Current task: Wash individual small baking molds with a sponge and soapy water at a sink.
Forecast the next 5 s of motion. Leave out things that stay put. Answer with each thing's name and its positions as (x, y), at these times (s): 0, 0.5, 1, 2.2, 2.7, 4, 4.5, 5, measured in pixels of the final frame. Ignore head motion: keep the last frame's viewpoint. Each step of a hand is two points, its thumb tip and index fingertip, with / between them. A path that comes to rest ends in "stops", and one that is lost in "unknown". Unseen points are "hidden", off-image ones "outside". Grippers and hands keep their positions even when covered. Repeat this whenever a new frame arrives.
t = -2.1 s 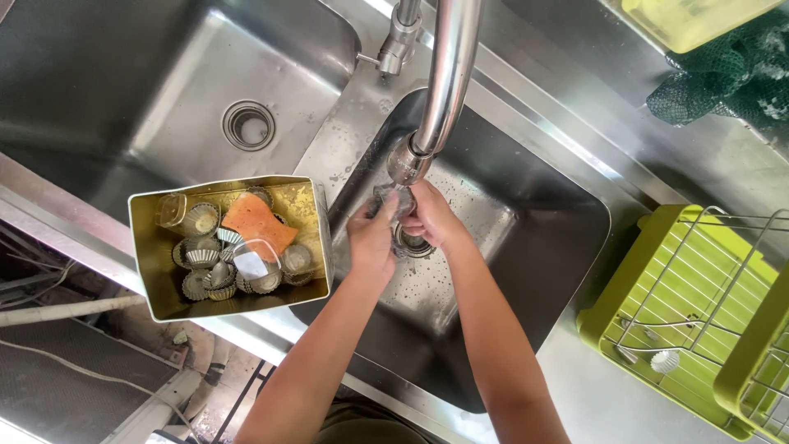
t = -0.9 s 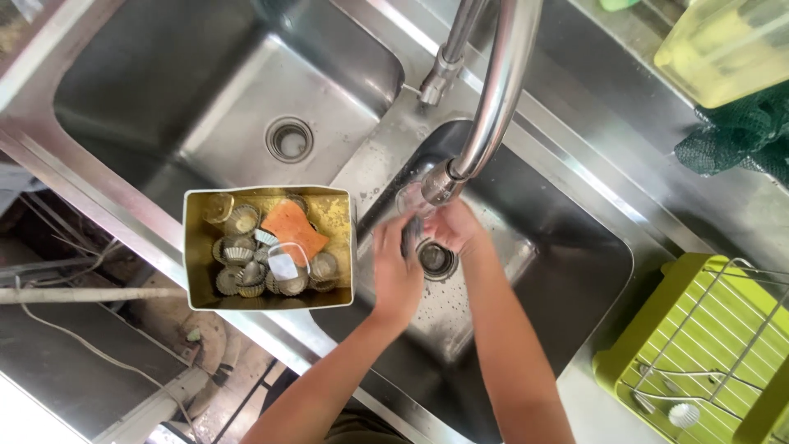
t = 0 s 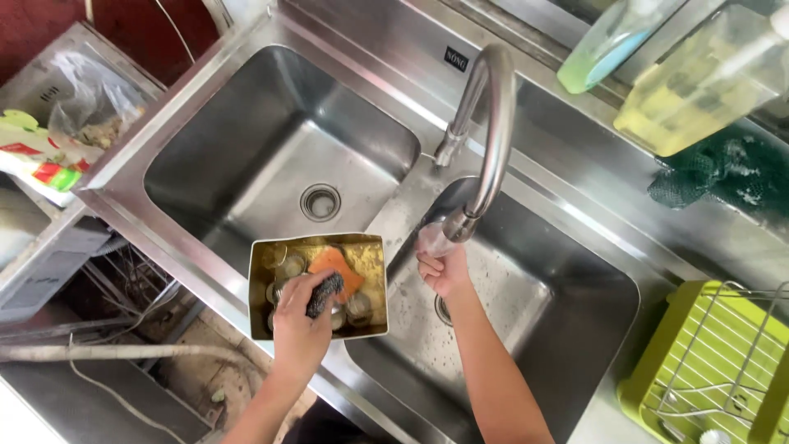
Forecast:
steel wool scourer: (324, 294) (319, 291) (320, 289) (288, 286) stops
small clear square cup: (434, 239) (421, 236) (432, 235) (417, 258) (391, 202) (378, 237) (515, 258) (383, 216)
curved steel faucet spout: (501, 111) (501, 111) (501, 111) (501, 111) (501, 111) (501, 111) (501, 111) (417, 94)
left hand: (330, 294)/(326, 268) (321, 302)/(324, 269) (320, 299)/(324, 268) (257, 263)/(236, 239) (255, 305)/(245, 274) (269, 283)/(272, 257) (454, 293)/(447, 273) (376, 208)/(375, 186)
right hand: (437, 229)/(424, 235) (430, 227)/(428, 224) (414, 246)/(426, 217) (407, 256)/(406, 250) (379, 201)/(384, 192) (394, 218)/(374, 219) (511, 228)/(501, 211) (361, 176)/(361, 166)

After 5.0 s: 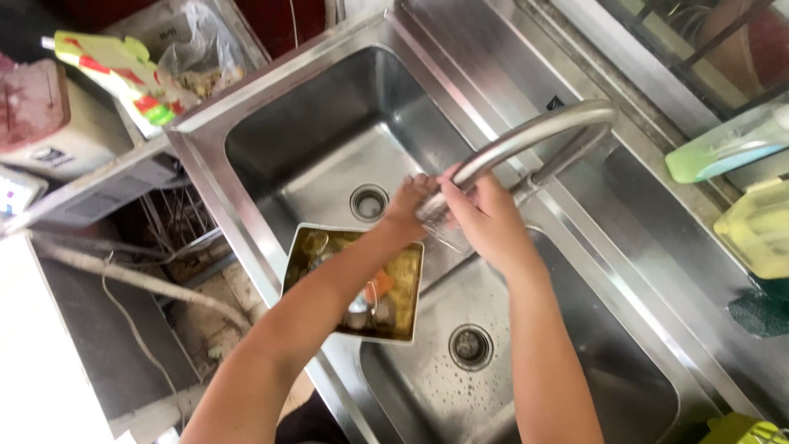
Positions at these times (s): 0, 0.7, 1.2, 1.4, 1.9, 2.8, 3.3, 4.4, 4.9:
small clear square cup: (451, 234) (438, 141) (462, 160) (453, 163) (445, 149) (427, 148) (444, 172) (422, 154) (439, 173)
curved steel faucet spout: (542, 128) (535, 59) (541, 75) (536, 80) (525, 76) (508, 78) (500, 85) (517, 83) (513, 78)
left hand: (433, 220)/(439, 199) (414, 130)/(422, 134) (379, 155)/(374, 159) (329, 190)/(322, 194) (308, 193)/(308, 198) (295, 207)/(271, 218) (292, 211)/(267, 223) (305, 230)/(300, 235) (304, 228)/(300, 237)
right hand: (446, 187)/(448, 178) (446, 90)/(445, 85) (451, 128)/(452, 111) (446, 126)/(447, 110) (436, 113)/(438, 95) (426, 112)/(427, 94) (429, 141)/(420, 129) (421, 120)/(422, 102) (423, 144)/(415, 132)

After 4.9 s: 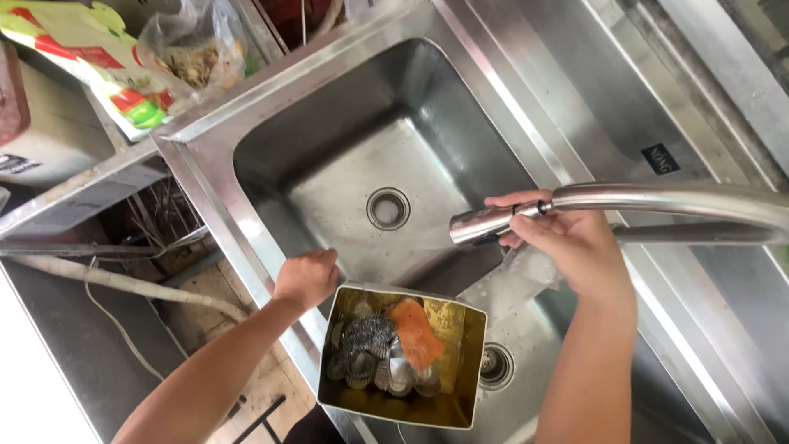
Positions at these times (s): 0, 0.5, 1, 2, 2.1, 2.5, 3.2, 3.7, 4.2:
small clear square cup: (533, 266) (545, 272) (508, 240) (520, 258) (511, 249) (524, 262) (524, 271) (525, 279) (539, 264)
curved steel faucet spout: (690, 197) (696, 214) (699, 206) (703, 212) (699, 207) (693, 207) (692, 208) (690, 210) (692, 203)
right hand: (514, 226)/(501, 205) (530, 224)/(527, 201) (516, 195)/(519, 174) (521, 206)/(522, 184) (517, 203)/(517, 183) (523, 209)/(523, 190) (517, 217)/(514, 200) (512, 227)/(505, 208) (546, 203)/(546, 182)

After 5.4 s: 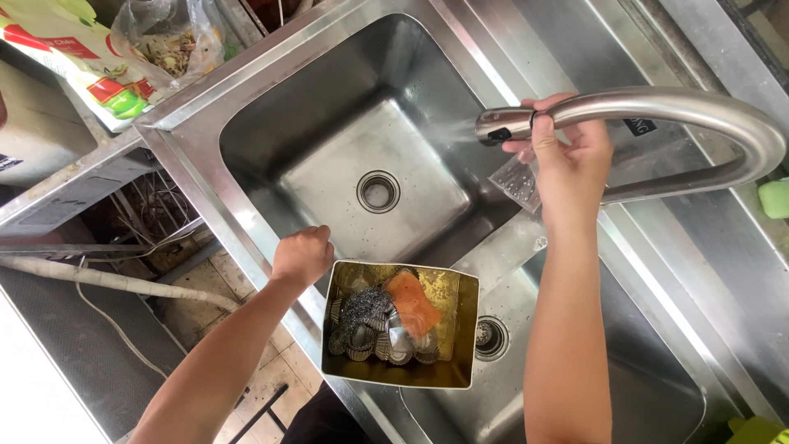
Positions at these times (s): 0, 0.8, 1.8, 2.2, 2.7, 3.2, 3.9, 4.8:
small clear square cup: (519, 184) (562, 300) (573, 362) (567, 377) (563, 375) (565, 367) (568, 357) outside
curved steel faucet spout: (684, 106) (710, 215) outside stops
left hand: (323, 241)/(317, 249) (325, 235)/(320, 244) (580, 333)/(586, 333) (579, 373)/(571, 351) (568, 368)/(571, 355) (564, 375)/(564, 357) (568, 367)/(561, 351) (521, 409)/(521, 394)
right hand: (537, 115)/(543, 105) (556, 254)/(550, 231) (603, 353)/(590, 350) (594, 363)/(580, 342) (590, 353)/(567, 355) (562, 345)/(553, 369) (596, 343)/(575, 331) outside

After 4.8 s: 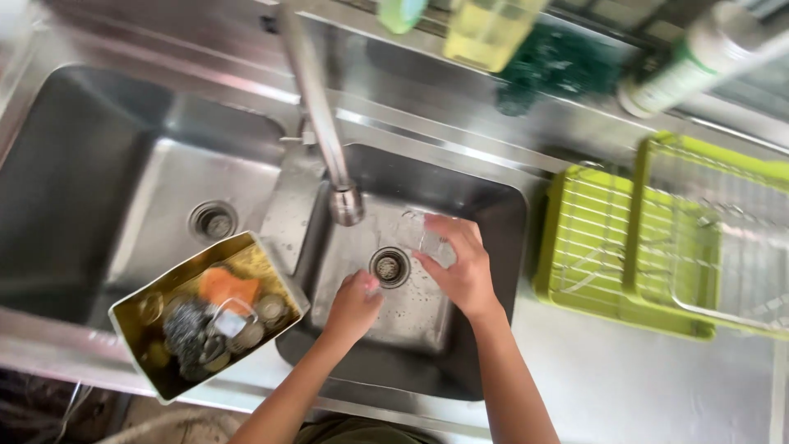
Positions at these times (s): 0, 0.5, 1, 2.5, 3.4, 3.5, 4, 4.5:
small clear square cup: (420, 232) (766, 289) hidden (703, 273) stops
small clear square cup: (232, 319) (232, 319) (232, 319) (363, 235) (400, 256) (407, 257) (409, 264) (426, 262)
orange sponge: (228, 290) (228, 290) (228, 290) (248, 292) (367, 249) (386, 256) (403, 267) (419, 268)
left hand: (378, 293)/(372, 283) (383, 333)/(380, 328) (217, 308)/(210, 297) (221, 307)/(253, 279) (375, 264)/(363, 253) (381, 273)/(373, 252) (404, 288)/(411, 274) (421, 290)/(428, 270)
right hand: (416, 253)/(427, 224) (715, 287)/(767, 295) unknown

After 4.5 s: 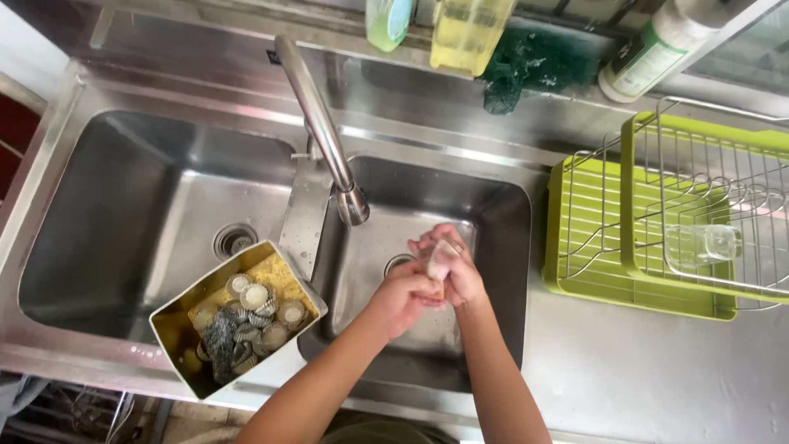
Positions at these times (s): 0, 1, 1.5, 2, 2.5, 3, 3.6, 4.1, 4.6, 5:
small clear square cup: (440, 259) (442, 266) (442, 266) (436, 268) (440, 271) (443, 285) (441, 286) (418, 290) (422, 273) (376, 252)
orange sponge: (434, 265) (438, 266) (436, 268) (432, 242) (416, 258) (426, 297) (424, 295) (406, 301) (406, 284) (290, 309)
left hand: (437, 284)/(442, 265) (440, 293)/(452, 278) (444, 291)/(448, 273) (424, 274)/(418, 271) (414, 279)/(411, 268) (434, 322)/(447, 290) (428, 324)/(445, 299) (412, 323)/(417, 309) (395, 302)/(407, 289) (284, 328)/(288, 291)
right hand: (438, 254)/(436, 236) (454, 243)/(458, 239) (451, 273)/(446, 248) (426, 294)/(432, 252) (422, 291)/(433, 242) (432, 315)/(421, 255) (452, 275)/(437, 268) (426, 271)/(420, 270) (427, 249)/(418, 259) (389, 235)/(377, 234)

